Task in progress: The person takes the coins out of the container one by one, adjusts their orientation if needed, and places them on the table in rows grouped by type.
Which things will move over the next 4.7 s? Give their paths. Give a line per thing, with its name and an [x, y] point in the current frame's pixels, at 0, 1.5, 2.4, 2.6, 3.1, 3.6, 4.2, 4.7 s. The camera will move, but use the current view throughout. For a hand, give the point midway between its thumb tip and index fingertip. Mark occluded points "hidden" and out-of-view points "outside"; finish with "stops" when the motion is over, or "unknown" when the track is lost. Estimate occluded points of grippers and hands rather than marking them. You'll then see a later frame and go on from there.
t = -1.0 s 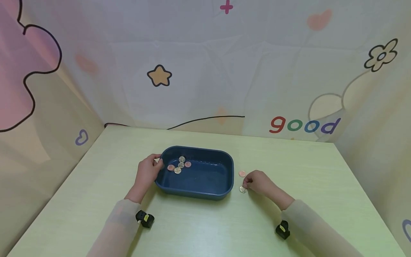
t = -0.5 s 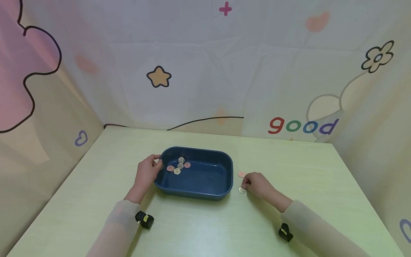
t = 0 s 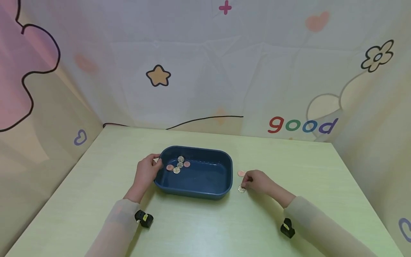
right hand: [243, 181] [213, 148] [184, 157] [183, 159] [182, 164] [181, 168] stops

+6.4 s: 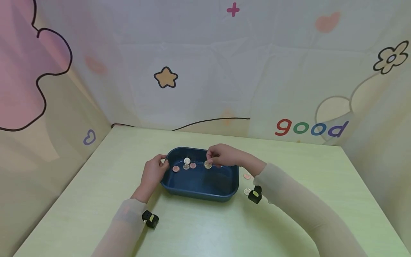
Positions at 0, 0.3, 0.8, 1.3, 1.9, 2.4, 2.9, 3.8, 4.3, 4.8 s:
gold coin: [208, 164] [223, 168] [242, 177] [255, 187] [264, 192] stops
right hand: [211, 160] [225, 164] [243, 173] [256, 182] [265, 187] [265, 188] [265, 188] [264, 187] [263, 186] [255, 164]

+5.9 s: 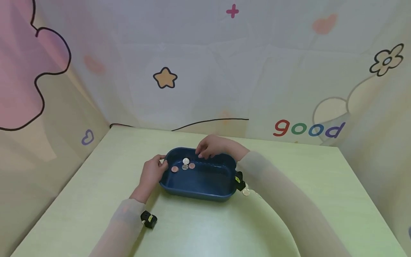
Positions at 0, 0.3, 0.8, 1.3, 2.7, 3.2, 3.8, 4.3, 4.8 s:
gold coin: [185, 167] [185, 167] [185, 167] [183, 170] [183, 170] [189, 160] [217, 158] [246, 170] [266, 182]
right hand: [201, 154] [194, 158] [190, 163] [189, 167] [187, 165] [193, 155] [220, 155] [246, 166] [265, 177]

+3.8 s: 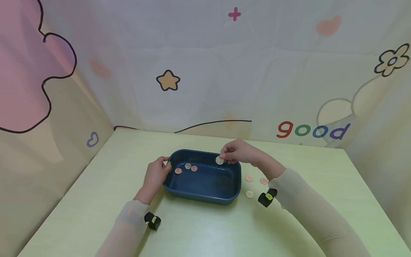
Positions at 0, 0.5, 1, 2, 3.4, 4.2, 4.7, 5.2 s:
gold coin: [220, 160] [249, 172] [269, 183] [283, 199] [283, 200] [283, 200] [283, 200] hidden
right hand: [223, 156] [249, 167] [269, 178] [281, 191] [279, 191] [257, 157] [230, 148] [205, 153]

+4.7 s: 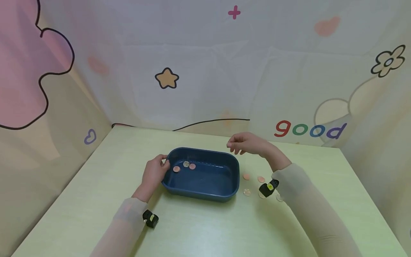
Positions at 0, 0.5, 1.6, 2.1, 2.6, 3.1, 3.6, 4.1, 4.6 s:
copper coin: [192, 166] [192, 166] [192, 166] [191, 173] [191, 173] [191, 174] [191, 167] [201, 157] [223, 154]
right hand: [229, 146] [203, 151] [197, 161] [195, 169] [194, 170] [195, 170] [194, 163] [204, 154] [226, 151]

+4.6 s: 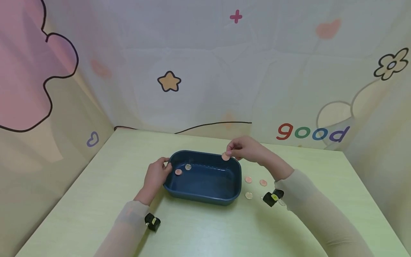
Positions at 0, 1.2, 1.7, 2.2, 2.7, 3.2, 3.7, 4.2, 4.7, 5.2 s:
copper coin: [225, 156] [277, 182] [279, 184] [279, 183] [279, 184] [278, 184] [279, 185] [279, 185] hidden hidden
right hand: [228, 153] [276, 177] [278, 179] [278, 178] [278, 179] [278, 179] [275, 169] [255, 152] [223, 151] [202, 158]

